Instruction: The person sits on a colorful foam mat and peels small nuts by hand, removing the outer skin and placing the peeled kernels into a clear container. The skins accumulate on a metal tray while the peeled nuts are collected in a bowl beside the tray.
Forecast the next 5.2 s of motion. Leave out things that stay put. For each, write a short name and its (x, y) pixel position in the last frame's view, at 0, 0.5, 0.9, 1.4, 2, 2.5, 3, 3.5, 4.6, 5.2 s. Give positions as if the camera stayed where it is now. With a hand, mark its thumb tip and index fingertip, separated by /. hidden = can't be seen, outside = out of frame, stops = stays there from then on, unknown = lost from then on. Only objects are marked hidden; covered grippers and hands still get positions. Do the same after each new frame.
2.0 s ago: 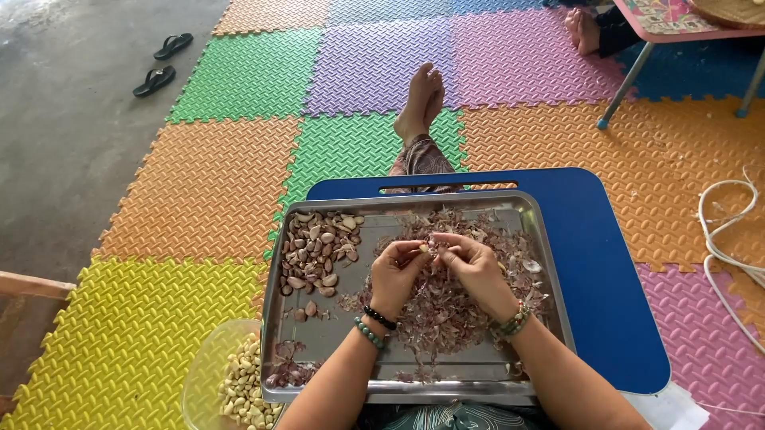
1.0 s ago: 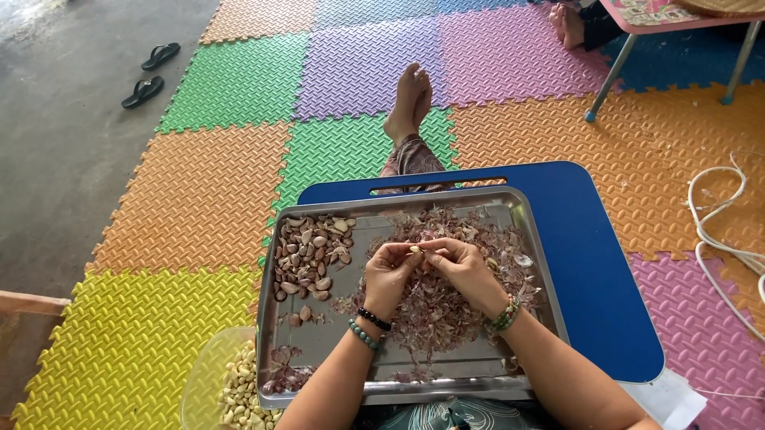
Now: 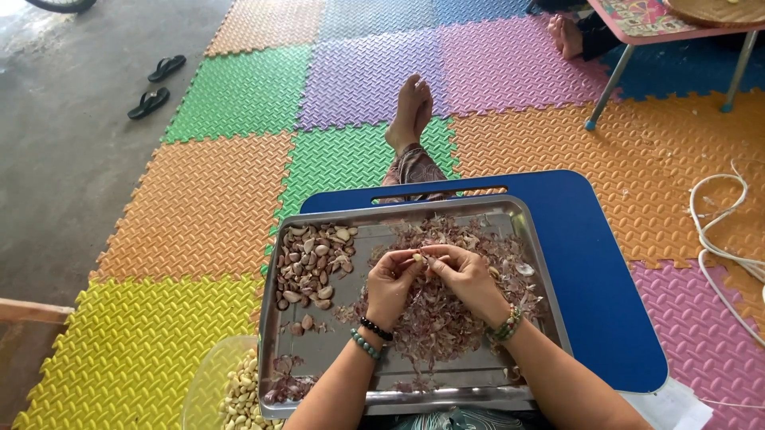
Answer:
right hand: (434, 262)/(425, 251) (441, 256)/(432, 248) (431, 263)/(422, 253) (435, 257)/(428, 252) (432, 259)/(425, 243) (443, 258)/(431, 251) (434, 264)/(424, 256) (434, 264)/(425, 253) (433, 262)/(426, 255) (443, 251)/(437, 240)

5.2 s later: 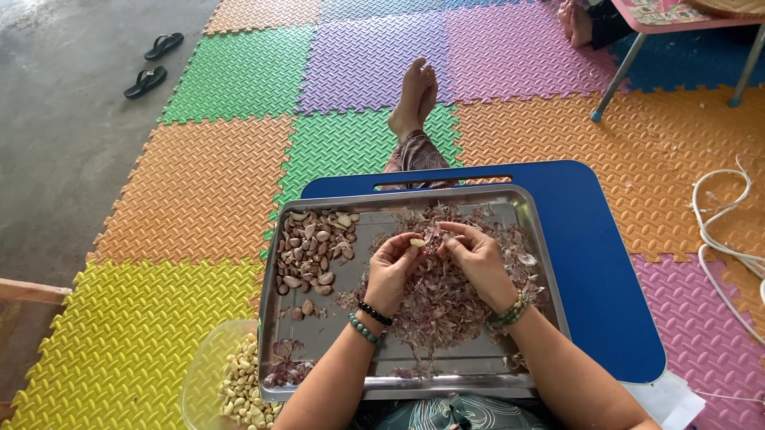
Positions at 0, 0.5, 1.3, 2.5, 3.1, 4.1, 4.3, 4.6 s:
left hand: (416, 246)/(415, 236) (417, 247)/(416, 236) (268, 251)/(249, 226) (332, 281)/(330, 271) (440, 268)/(433, 258) (436, 275)/(431, 266) stops
right hand: (448, 238)/(441, 227) (441, 243)/(432, 235) (440, 250)/(432, 240) (435, 286)/(439, 281) (455, 261)/(445, 247) (447, 274)/(439, 264) stops

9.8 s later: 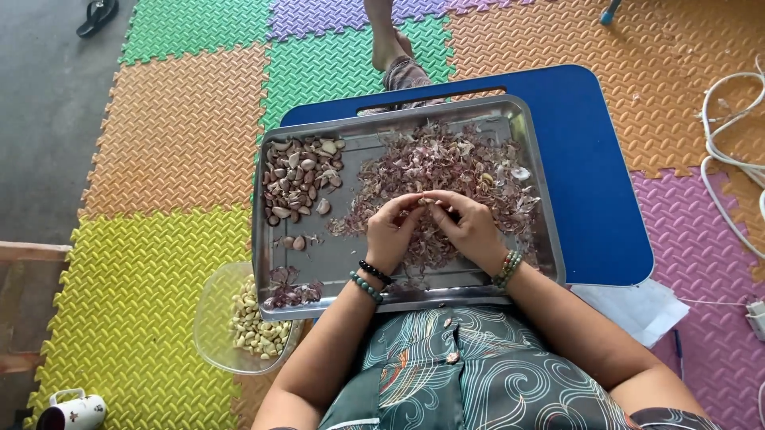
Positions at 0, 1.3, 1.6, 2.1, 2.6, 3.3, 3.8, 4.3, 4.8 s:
small garlic clove: (424, 201) (421, 199) (410, 194) (422, 201) (423, 201) (424, 202) (423, 206) (428, 210) (423, 202)
left hand: (422, 210)/(419, 197) (417, 207)/(417, 196) (409, 200)/(410, 190) (426, 213)/(420, 198) (426, 209)/(420, 198) (424, 212)/(416, 202) (426, 214)/(419, 205) (428, 219)/(424, 210) (422, 209)/(417, 200)

